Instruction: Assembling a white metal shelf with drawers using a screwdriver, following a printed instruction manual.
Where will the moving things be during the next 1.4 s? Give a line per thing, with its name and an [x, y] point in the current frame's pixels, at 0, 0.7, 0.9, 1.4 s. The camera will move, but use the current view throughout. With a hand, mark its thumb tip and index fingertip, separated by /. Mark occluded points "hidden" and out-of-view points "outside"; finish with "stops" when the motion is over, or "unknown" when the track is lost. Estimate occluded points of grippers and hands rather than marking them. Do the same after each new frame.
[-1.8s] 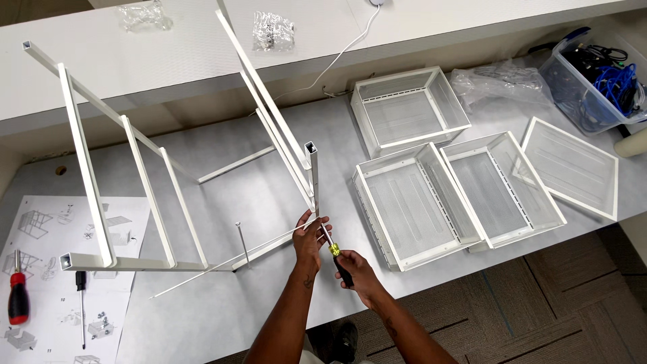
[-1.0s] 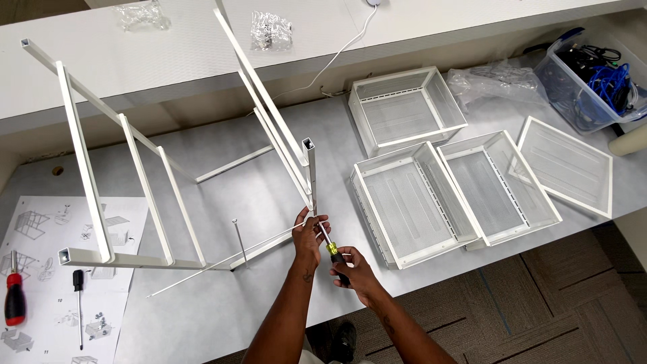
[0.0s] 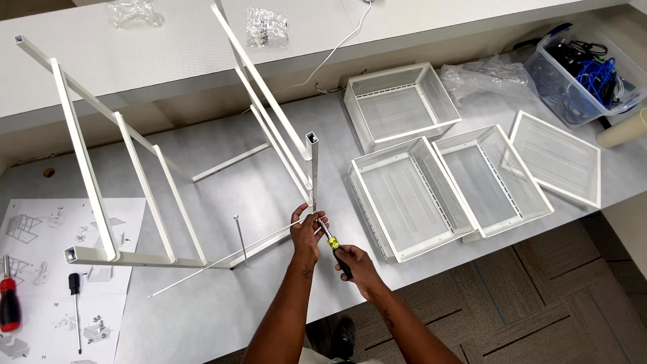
yellow and black screwdriver: [336, 248] [334, 247] [333, 251] [330, 266]
thin white cross-brace rods: [243, 250] [243, 253] [242, 253] [262, 246]
left hand: [317, 214]/[307, 206] [318, 215]/[309, 208] [316, 218]/[309, 211] [312, 233]/[310, 227]
right hand: [336, 253]/[334, 250] [335, 260]/[338, 249] [335, 256]/[335, 252] [334, 273]/[332, 267]

